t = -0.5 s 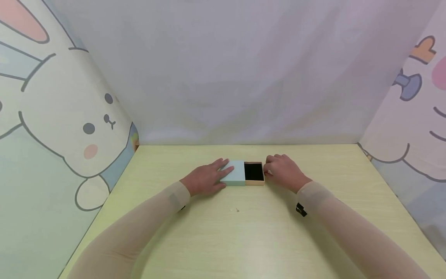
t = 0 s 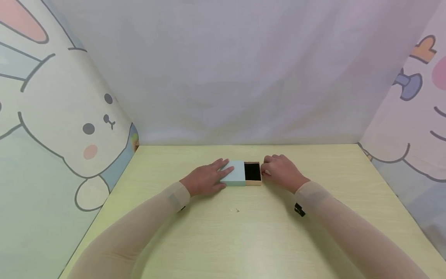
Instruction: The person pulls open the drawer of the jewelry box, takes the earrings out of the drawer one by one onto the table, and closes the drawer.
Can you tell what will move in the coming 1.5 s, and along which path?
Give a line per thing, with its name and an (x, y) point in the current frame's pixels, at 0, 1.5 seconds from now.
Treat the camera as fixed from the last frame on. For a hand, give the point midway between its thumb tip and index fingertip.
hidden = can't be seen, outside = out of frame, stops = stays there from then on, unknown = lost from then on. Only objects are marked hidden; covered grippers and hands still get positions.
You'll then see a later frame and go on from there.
right hand: (265, 176) (253, 175)

